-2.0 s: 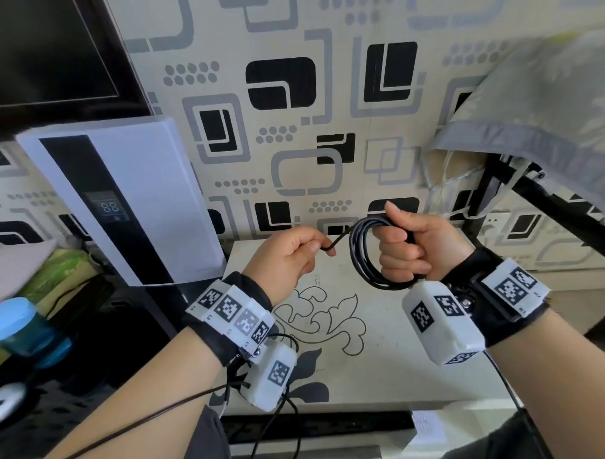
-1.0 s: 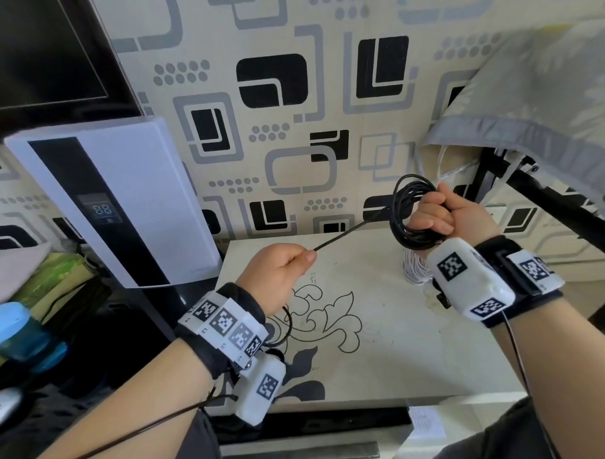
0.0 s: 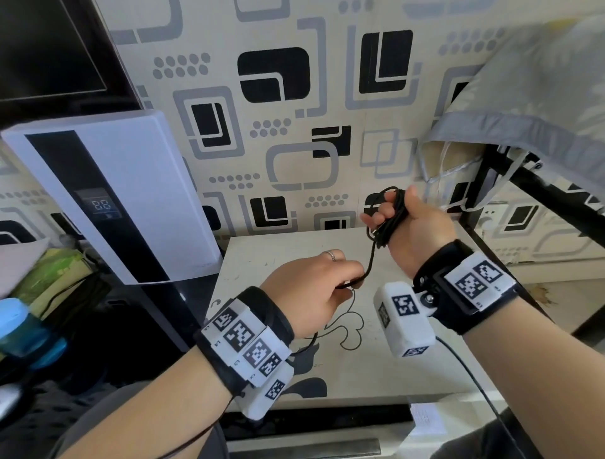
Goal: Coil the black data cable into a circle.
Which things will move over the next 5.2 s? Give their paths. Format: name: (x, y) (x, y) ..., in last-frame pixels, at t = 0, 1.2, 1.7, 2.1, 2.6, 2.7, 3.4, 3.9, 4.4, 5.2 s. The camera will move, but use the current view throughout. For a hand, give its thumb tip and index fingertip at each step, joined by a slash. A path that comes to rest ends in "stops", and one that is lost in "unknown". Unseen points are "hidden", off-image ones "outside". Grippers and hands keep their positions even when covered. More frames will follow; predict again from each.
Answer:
black data cable: (389, 220) (338, 306) (370, 260) (387, 236) (406, 211) (405, 212) (446, 195) (373, 237) (380, 233) (426, 205)
left hand: (349, 284)/(356, 285) (316, 283)/(320, 262) (305, 264)/(322, 238) (310, 266)/(316, 261) (309, 240)/(300, 249) (312, 259)/(301, 264) (283, 261)/(279, 263) (331, 255)/(315, 212) (323, 250)/(326, 266) (325, 267)/(330, 281)
right hand: (406, 188)/(387, 198) (315, 289)/(347, 300) (372, 215)/(387, 244) (393, 189)/(403, 219) (413, 174)/(410, 197) (413, 174)/(410, 196) (480, 173)/(478, 187) (381, 192)/(392, 228) (400, 176)/(403, 213) (482, 181)/(451, 191)

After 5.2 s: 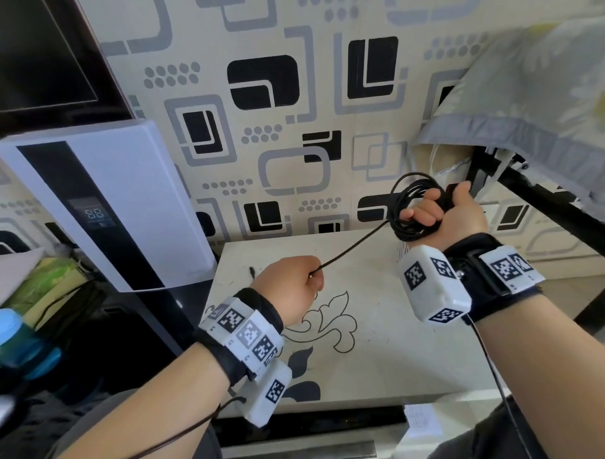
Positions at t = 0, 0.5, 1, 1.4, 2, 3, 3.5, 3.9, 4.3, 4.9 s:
black data cable: (412, 207) (373, 222) (334, 284) (321, 307) (334, 275) (330, 283) (332, 269) (368, 236) (393, 215) (440, 196)
left hand: (316, 271)/(321, 284) (343, 283)/(360, 280) (317, 260)/(313, 269) (318, 260)/(311, 261) (323, 234)/(315, 271) (322, 235)/(310, 265) (319, 237)/(315, 242) (295, 271)/(319, 258) (314, 252)/(331, 255) (299, 237)/(297, 264)
right hand: (467, 183)/(436, 194) (396, 194)/(374, 207) (314, 253)/(316, 282) (302, 281)/(328, 299) (319, 267)/(322, 261) (307, 301)/(312, 299) (307, 277)/(318, 281) (337, 227)/(342, 231) (380, 185)/(384, 200) (426, 167)/(434, 187)

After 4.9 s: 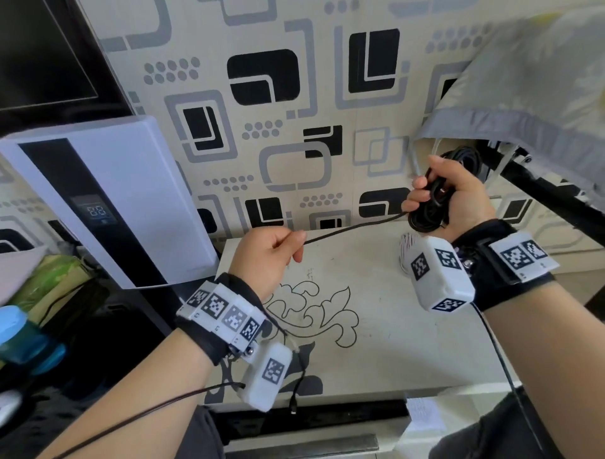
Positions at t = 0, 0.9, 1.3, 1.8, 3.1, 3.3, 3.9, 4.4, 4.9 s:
black data cable: (441, 189) (343, 249) (326, 274) (320, 273) (330, 263) (326, 261) (352, 231) (392, 203) (366, 229)
left hand: (300, 232)/(298, 259) (334, 268)/(340, 276) (312, 232)/(315, 244) (303, 226)/(299, 234) (319, 243)/(322, 225) (316, 238)/(325, 228) (328, 261)/(343, 228) (349, 296)/(348, 218) (314, 243)/(322, 262)
right hand: (428, 161)/(436, 181) (319, 238)/(333, 264) (318, 221)/(307, 283) (298, 297)/(313, 290) (309, 286)/(307, 280) (300, 274)/(306, 277) (319, 231)/(323, 237) (367, 195)/(366, 202) (337, 239)/(340, 242)

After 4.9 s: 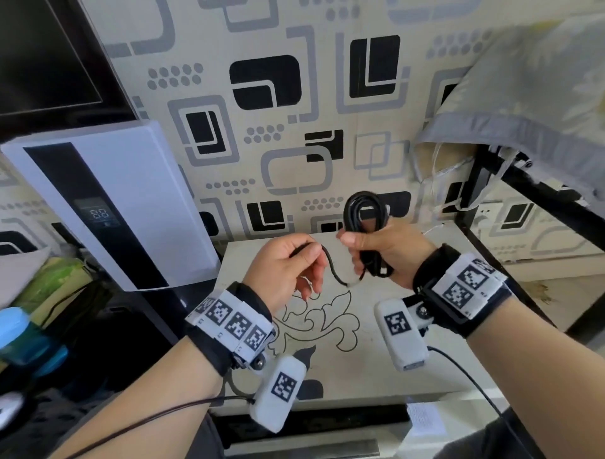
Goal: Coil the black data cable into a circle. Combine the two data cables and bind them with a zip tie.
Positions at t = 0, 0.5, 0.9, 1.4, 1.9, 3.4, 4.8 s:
black data cable: (367, 233) (329, 268) (321, 269) (308, 264) (296, 248) (341, 307) (273, 323)
white data cable: (404, 253) (404, 253) (404, 253) (404, 253) (404, 253) (404, 246) (305, 305)
left hand: (315, 247)/(323, 266) (317, 259)/(313, 272) (333, 236)/(340, 244) (322, 239)/(322, 235) (314, 222)/(307, 241) (360, 278)/(349, 284) (280, 276)/(280, 295)
right hand: (338, 243)/(340, 246) (319, 291)/(311, 285) (311, 293)/(302, 286) (297, 305)/(300, 303) (298, 278)/(308, 285) (401, 265)/(419, 260) (308, 304)/(308, 303)

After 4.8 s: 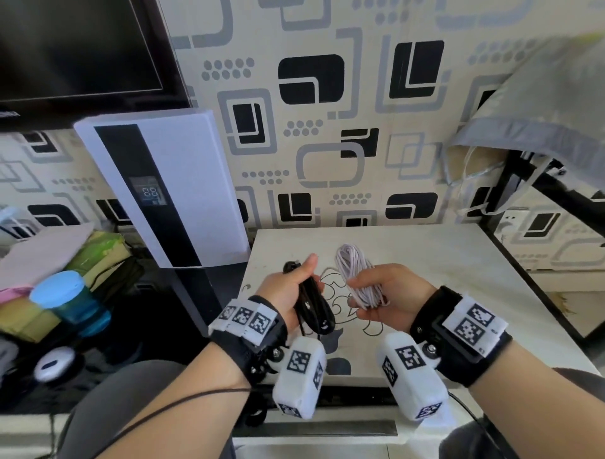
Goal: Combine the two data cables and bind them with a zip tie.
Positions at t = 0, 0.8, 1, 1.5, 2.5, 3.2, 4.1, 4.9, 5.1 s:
black data cable: (311, 301) (327, 301) (323, 296) (312, 302) (297, 288) (298, 286) (315, 286) (364, 242) (362, 245)
white data cable: (360, 276) (346, 276) (341, 274) (319, 273) (314, 285) (314, 281) (334, 278) (385, 238) (380, 243)
left hand: (320, 259)/(318, 277) (339, 247)/(340, 267) (345, 249)/(339, 265) (347, 259)/(326, 268) (328, 271)/(325, 263) (327, 268)/(324, 259) (346, 264)/(334, 260) (330, 270)/(339, 259) (323, 264)/(332, 243)
right hand: (347, 285)/(347, 284) (336, 298)/(337, 281) (335, 295)/(340, 276) (319, 301)/(320, 267) (357, 253)/(342, 258) (349, 253)/(339, 263) (311, 319)/(306, 289) (353, 256)/(352, 253) (351, 265)/(353, 261)

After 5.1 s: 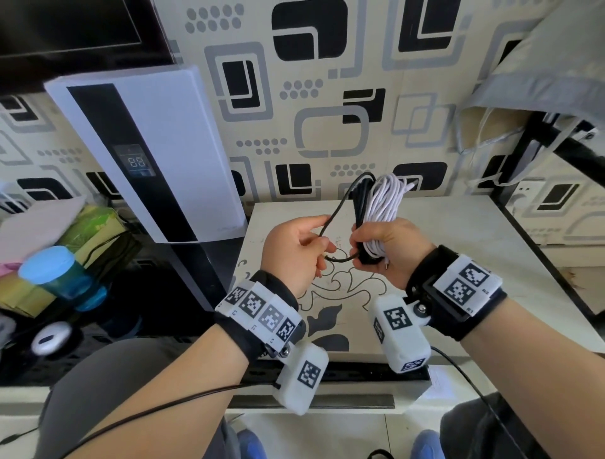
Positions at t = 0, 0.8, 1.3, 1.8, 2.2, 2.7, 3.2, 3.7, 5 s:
black data cable: (363, 218) (366, 219) (360, 216) (341, 232) (341, 230) (337, 231) (307, 230) (321, 243) (354, 276)
white data cable: (383, 214) (390, 213) (381, 210) (363, 229) (366, 227) (361, 228) (327, 231) (342, 256) (372, 296)
black strap tie: (380, 454) (380, 454) (380, 454) (380, 454) (380, 454) (380, 454) (380, 454) (380, 454) outside
left hand: (321, 238)/(330, 215) (331, 248)/(343, 249) (327, 248)/(334, 242) (338, 224)/(325, 206) (334, 221)/(346, 220) (342, 216)/(352, 213) (362, 238)/(348, 228) (367, 257)/(367, 245) (387, 313)/(381, 308)
right hand: (350, 239)/(353, 235) (352, 233)/(353, 226) (343, 230)/(350, 223) (331, 249)/(326, 238) (338, 245)/(322, 236) (328, 264)/(326, 250) (314, 265)/(308, 247) (362, 262)/(351, 276) (363, 444)/(364, 444)

